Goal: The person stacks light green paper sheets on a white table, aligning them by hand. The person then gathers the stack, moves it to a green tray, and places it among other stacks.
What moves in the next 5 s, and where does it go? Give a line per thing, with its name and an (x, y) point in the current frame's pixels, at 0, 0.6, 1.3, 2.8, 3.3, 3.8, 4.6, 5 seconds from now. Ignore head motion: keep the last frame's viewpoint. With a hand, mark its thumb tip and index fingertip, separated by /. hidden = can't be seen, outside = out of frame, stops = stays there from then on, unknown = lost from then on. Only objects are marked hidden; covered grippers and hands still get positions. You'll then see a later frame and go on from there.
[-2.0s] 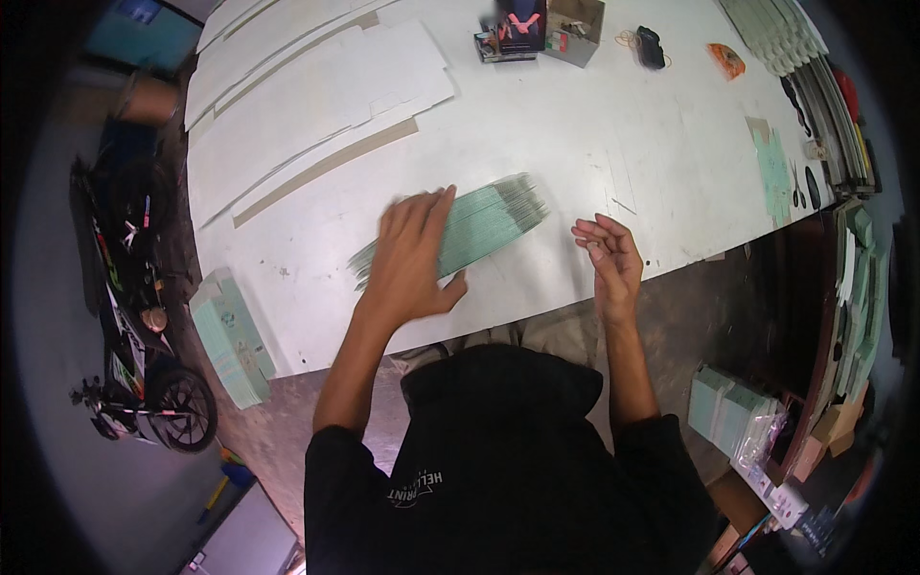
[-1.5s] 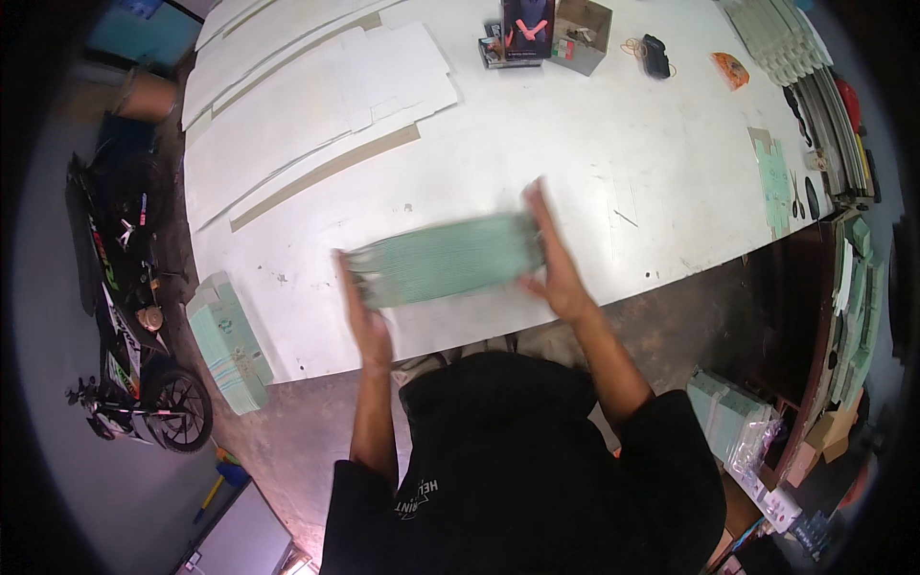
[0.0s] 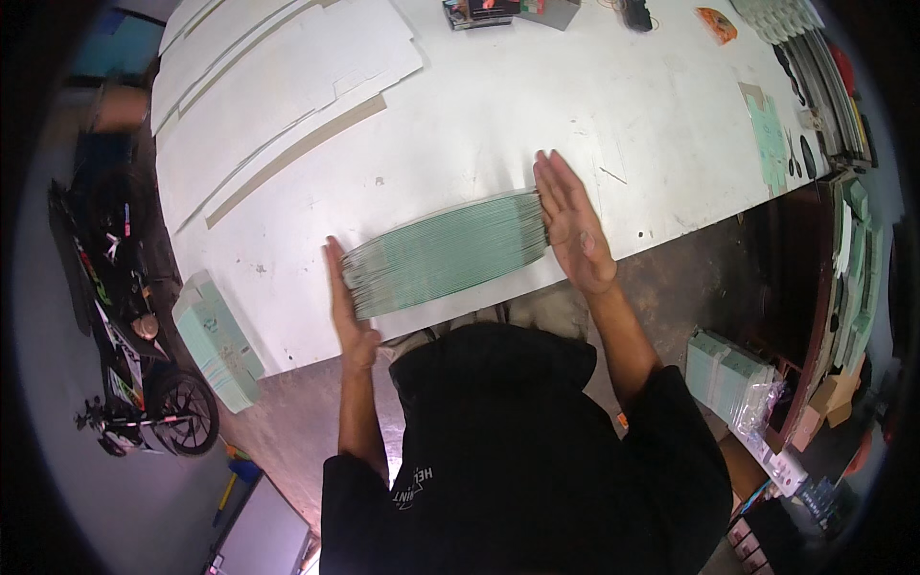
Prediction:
stack of light green folded cartons: (446, 254) (453, 256) (455, 245) (442, 252) (437, 255) (423, 259) (438, 257) (437, 261)
left hand: (384, 329)/(326, 241) (411, 308)/(324, 250) (430, 297)/(364, 241) (429, 285)/(363, 224) (424, 287)/(374, 226) (418, 285)/(360, 227) (443, 319)/(390, 245) unknown
right hand: (576, 240)/(567, 146) (498, 283)/(536, 170) (513, 267)/(536, 161) (510, 303)/(545, 186) (542, 315)/(558, 180) (550, 285)/(534, 178) (562, 278)/(545, 159) (534, 273)/(525, 163)

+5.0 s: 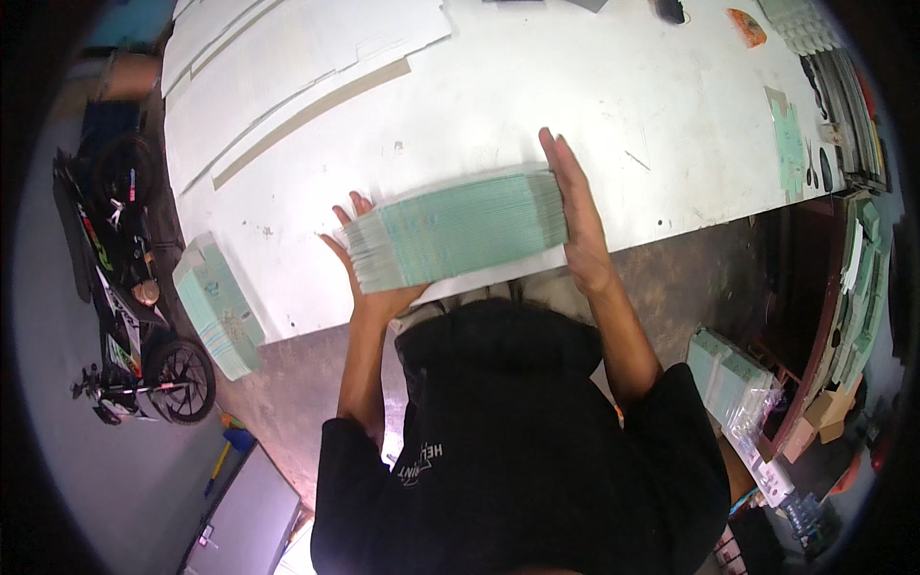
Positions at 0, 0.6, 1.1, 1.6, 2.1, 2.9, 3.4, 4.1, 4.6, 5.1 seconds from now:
stack of light green folded cartons: (457, 230) (448, 223) (447, 221) (372, 235) (252, 272) (248, 288) stops
pile of large white die-cut sheets: (302, 72) (302, 72) (302, 72) (302, 72) (291, 79) (334, 135) (357, 139) (359, 147) (588, 101) (678, 196)
brown cardboard sheet: (308, 114) (308, 114) (308, 114) (308, 114) (305, 125) (312, 215) (317, 225) (275, 239) (405, 171) (699, 95)
right hand: (559, 250)/(552, 139) (535, 229)/(531, 130) (657, 197)/(649, 147) (556, 117)/(559, 100) (376, 149)/(386, 96) (430, 109)/(450, 67) (469, 76)/(476, 68) (523, 154)/(509, 143) (698, 296)/(703, 263) (650, 330)/(666, 316)

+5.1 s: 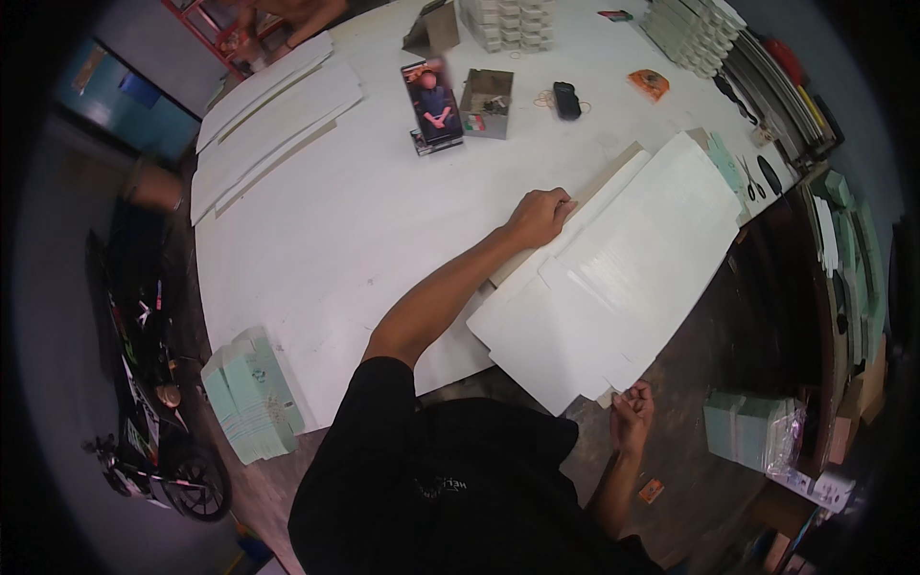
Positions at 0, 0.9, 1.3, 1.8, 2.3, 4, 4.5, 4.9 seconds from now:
pile of large white die-cut sheets: (618, 273) (609, 246) (606, 221) stops
brown cardboard sheet: (604, 175) (597, 168) (576, 181) (576, 181) (576, 179) (721, 390) (672, 265) (662, 97)
left hand: (572, 204)/(565, 205) (557, 189)/(547, 164) (431, 258)/(426, 240) (400, 275)/(397, 265) (399, 275)/(396, 266) (489, 310)/(489, 290) (568, 270)/(574, 267) (548, 195)/(539, 168)
right hand: (616, 399)/(630, 382) (643, 332)/(640, 324) (656, 313)/(654, 302) (664, 306)/(664, 295) (661, 304)/(661, 295) (769, 460)/(772, 446) (737, 396)/(749, 364) (667, 263)/(683, 248)

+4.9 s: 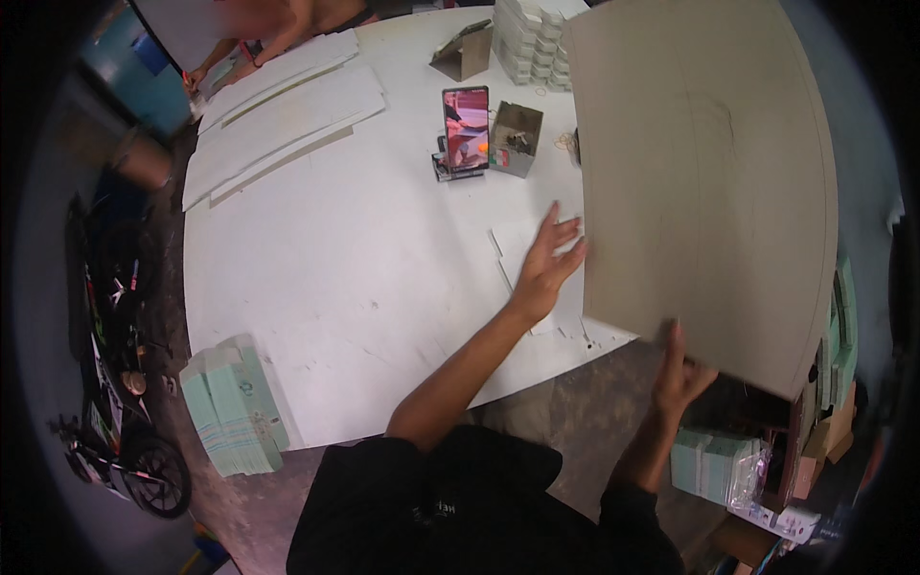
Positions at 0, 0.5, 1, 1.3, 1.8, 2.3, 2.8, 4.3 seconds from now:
brown cardboard sheet: (707, 187) outside (525, 20) (519, 28) (519, 56) stops
left hand: (574, 247)/(565, 218) (403, 401)/(380, 384) (421, 407)/(386, 385) (418, 405)/(385, 385) (414, 395)/(384, 377) (408, 389)/(379, 371) (405, 390)/(381, 371) (428, 441)/(427, 437)
right hand: (672, 323)/(686, 310) (567, 47)/(570, 48) (536, 66)/(542, 65) (527, 70)/(539, 75) (550, 192)/(565, 176) (482, 434)/(485, 424) (464, 401)/(458, 388) (480, 439)/(493, 432)

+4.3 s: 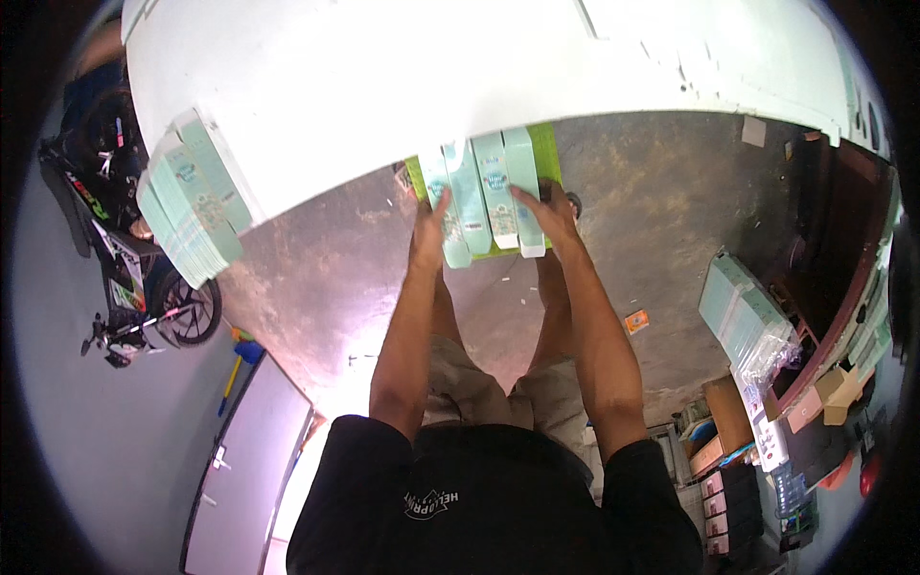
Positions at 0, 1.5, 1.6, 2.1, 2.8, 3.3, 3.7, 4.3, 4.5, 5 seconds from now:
double bundle of light green folded cartons: (484, 194) (496, 248) (510, 276) (695, 373) (832, 380) (892, 348) hidden hidden hidden hidden
left hand: (443, 189)/(444, 185) (494, 270)/(475, 231) (510, 300)/(494, 255) (693, 399)/(694, 350) (830, 397)/(838, 362) unknown
right hand: (510, 190)/(529, 184) (491, 286)/(543, 242) (503, 316)/(558, 275) (678, 411)/(710, 376) (822, 402)/(821, 392) (886, 360)/(884, 357) unknown

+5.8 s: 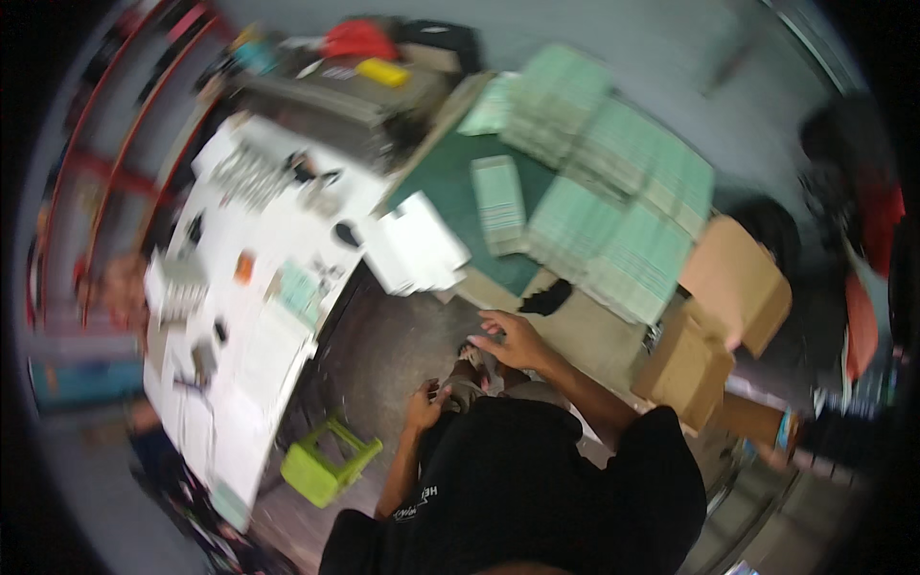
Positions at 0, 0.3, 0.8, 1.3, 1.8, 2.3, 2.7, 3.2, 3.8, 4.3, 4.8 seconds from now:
stack of light green folded cartons: (233, 502) (233, 502) (233, 502) (233, 502) (233, 502) (229, 482) (232, 471) (236, 468) (243, 468) (300, 502) (307, 472)
stack of light green folded cartons: (224, 512) (224, 512) (224, 512) (224, 512) (225, 510) (227, 492) (225, 485) (222, 485) (226, 483) (268, 515) (289, 485)
left hand: (449, 386)/(436, 378) (424, 422)/(410, 411) (367, 529)/(373, 528) (339, 540)/(345, 541) (231, 508)/(236, 513) (234, 490)/(234, 485) (236, 484)/(232, 481) (239, 481)/(225, 485) (243, 482)/(231, 484) (281, 515)/(279, 506) (301, 486)/(301, 477)
right hand: (476, 341)/(484, 314) (428, 395)/(428, 372) (462, 424)/(476, 412) (323, 444)/(331, 431) (282, 490)/(291, 483) (237, 486)/(235, 464) (239, 474)/(241, 453) (237, 476)/(236, 454) (243, 478)/(236, 457) (294, 503)/(306, 481) (303, 474)/(312, 452)

